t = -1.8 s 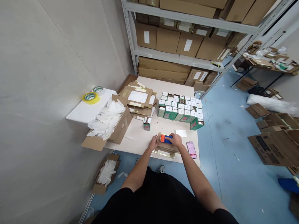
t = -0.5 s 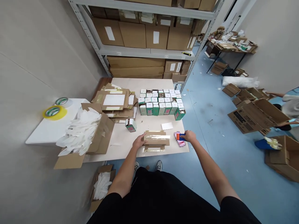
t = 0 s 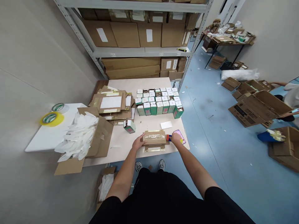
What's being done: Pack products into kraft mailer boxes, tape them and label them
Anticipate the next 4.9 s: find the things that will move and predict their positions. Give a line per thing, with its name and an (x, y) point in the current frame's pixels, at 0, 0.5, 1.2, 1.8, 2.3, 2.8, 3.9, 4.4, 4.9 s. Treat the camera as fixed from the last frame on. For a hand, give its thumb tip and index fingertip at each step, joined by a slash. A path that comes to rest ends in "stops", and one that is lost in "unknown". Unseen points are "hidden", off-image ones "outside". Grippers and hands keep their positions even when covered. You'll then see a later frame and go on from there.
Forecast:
small kraft mailer box: (154, 140) (154, 140) (150, 141) (151, 142) (150, 138) (149, 137) (151, 140) (150, 140) (147, 144)
left hand: (146, 141)/(144, 133) (145, 141)/(144, 134) (142, 139)/(137, 134) (142, 138)/(142, 138) (142, 142)/(139, 140) (143, 142)/(137, 135) (150, 151)/(146, 143) (145, 150)/(145, 149) (141, 154)/(141, 154)
right hand: (170, 137)/(172, 136) (173, 142)/(173, 139) (159, 138)/(161, 138) (160, 137)/(160, 136) (161, 140)/(161, 140) (160, 136)/(162, 133) (158, 147)/(160, 136) (158, 143)/(160, 133) (154, 134)/(155, 135)

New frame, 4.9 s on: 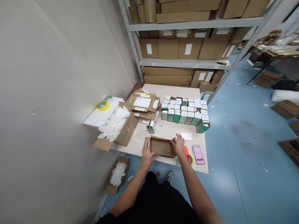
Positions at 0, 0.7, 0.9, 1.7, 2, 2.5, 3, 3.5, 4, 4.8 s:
small kraft mailer box: (163, 147) (132, 151) (129, 151) (128, 151) (131, 153) (147, 145) (169, 141) (164, 139) stops
green and white product carton: (151, 127) (151, 127) (151, 127) (151, 127) (151, 127) (151, 127) (151, 127) (151, 127) (150, 126) (143, 123)
white packing paper scrap: hidden hidden hidden (123, 116) (122, 112) (145, 124) (168, 143) (165, 140) (167, 142) (167, 142)
left hand: (155, 155)/(155, 155) (129, 164)/(128, 164) (125, 164)/(124, 163) (123, 164)/(122, 164) (126, 167)/(125, 166) (142, 158)/(141, 156) (162, 152)/(162, 149) (156, 148)/(160, 142) (147, 127)/(146, 122) (137, 119)/(136, 115)
right hand: (172, 141)/(172, 141) (131, 135)/(131, 129) (121, 129)/(121, 123) (113, 119)/(115, 120) (112, 118)/(112, 118) (146, 127)/(145, 126) (171, 145)/(169, 139) (166, 136)/(167, 133) (149, 126)/(152, 124) (145, 126)/(149, 124)

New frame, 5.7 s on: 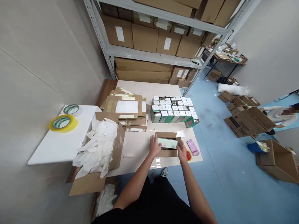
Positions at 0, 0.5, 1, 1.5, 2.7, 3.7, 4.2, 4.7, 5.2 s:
small kraft mailer box: (167, 145) (168, 144) (161, 157) (135, 177) (137, 170) (169, 148) (166, 150) stops
green and white product carton: (167, 144) (166, 144) (161, 158) (137, 176) (138, 169) (164, 150) (162, 148) stops
white packing paper scrap: hidden hidden hidden hidden (107, 142) (172, 150) (169, 148) stops
left hand: (161, 142)/(157, 134) (162, 153)/(161, 150) (160, 167)/(158, 167) (139, 186)/(138, 187) (140, 182)/(141, 181) (166, 158)/(166, 157) (156, 153)/(155, 146) (159, 162)/(159, 149) (157, 163)/(159, 151)
right hand: (177, 145)/(180, 139) (180, 148)/(180, 142) (170, 153)/(167, 147) (134, 154)/(130, 145) (112, 143)/(108, 137) (179, 151)/(175, 146) (175, 154)/(172, 149) (178, 157)/(179, 150) (176, 158)/(177, 148)

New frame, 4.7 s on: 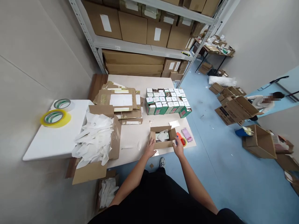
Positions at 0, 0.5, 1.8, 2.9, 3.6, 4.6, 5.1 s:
orange and blue tape dispenser: (181, 139) (181, 139) (181, 139) (180, 138) (182, 126) (176, 134) (174, 135)
left hand: (156, 150)/(155, 139) (154, 151)/(155, 140) (155, 137)/(157, 129) (160, 140)/(158, 134) (161, 144)/(159, 134) (173, 128)/(172, 129) (173, 130)/(171, 131)
right hand: (174, 143)/(174, 137) (172, 145)/(172, 136) (169, 140)/(173, 138) (176, 142)/(177, 140) (180, 131)/(177, 128) (175, 138)/(171, 135) (173, 139)/(171, 135)

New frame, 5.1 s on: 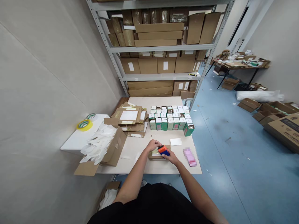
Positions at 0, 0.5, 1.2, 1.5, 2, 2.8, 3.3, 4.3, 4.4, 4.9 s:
orange and blue tape dispenser: (164, 151) (163, 149) (163, 149) (162, 148) (161, 149) (166, 149) (180, 151) (153, 145) (148, 144) (155, 145)
small kraft mailer box: (157, 154) (157, 154) (157, 154) (157, 154) (159, 152) (159, 152) (162, 151) (147, 149) (145, 149) (154, 152)
left hand: (162, 145)/(162, 146) (155, 144)/(156, 145) (145, 150)/(144, 151) (146, 152)/(145, 153) (149, 155)/(147, 155) (150, 150)/(150, 151) (152, 148)/(152, 150) (144, 142)/(145, 142) (144, 141)/(145, 141) (150, 144)/(154, 146)
right hand: (163, 155)/(163, 151) (163, 152)/(165, 150) (164, 149)/(167, 150) (162, 148)/(165, 149) (162, 148)/(165, 149) (165, 148)/(171, 147) (179, 150)/(185, 149) (153, 144)/(160, 146) (148, 143)/(155, 144) (154, 145)/(161, 143)

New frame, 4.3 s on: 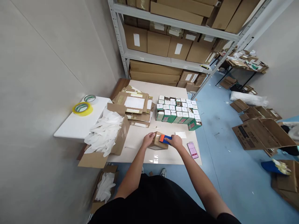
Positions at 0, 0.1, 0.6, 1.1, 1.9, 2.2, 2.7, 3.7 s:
orange and blue tape dispenser: (164, 139) (160, 138) (167, 139) (185, 146) (153, 139) (159, 143) (166, 143) (168, 142)
small kraft mailer box: (158, 142) (156, 142) (165, 145) (169, 144) (154, 144) (160, 146) (165, 146) hidden
left hand: (153, 134)/(153, 133) (153, 133)/(152, 133) (160, 137)/(161, 139) (163, 137)/(163, 138) (148, 134)/(148, 134) (154, 139)/(154, 140) (157, 140)/(158, 141) unknown
right hand: (165, 138)/(171, 140) (160, 136)/(166, 138) (167, 139)/(172, 137) (185, 145)/(190, 147) (153, 138)/(158, 138) (158, 142)/(164, 140) (166, 143)/(171, 141) (168, 141)/(173, 143)

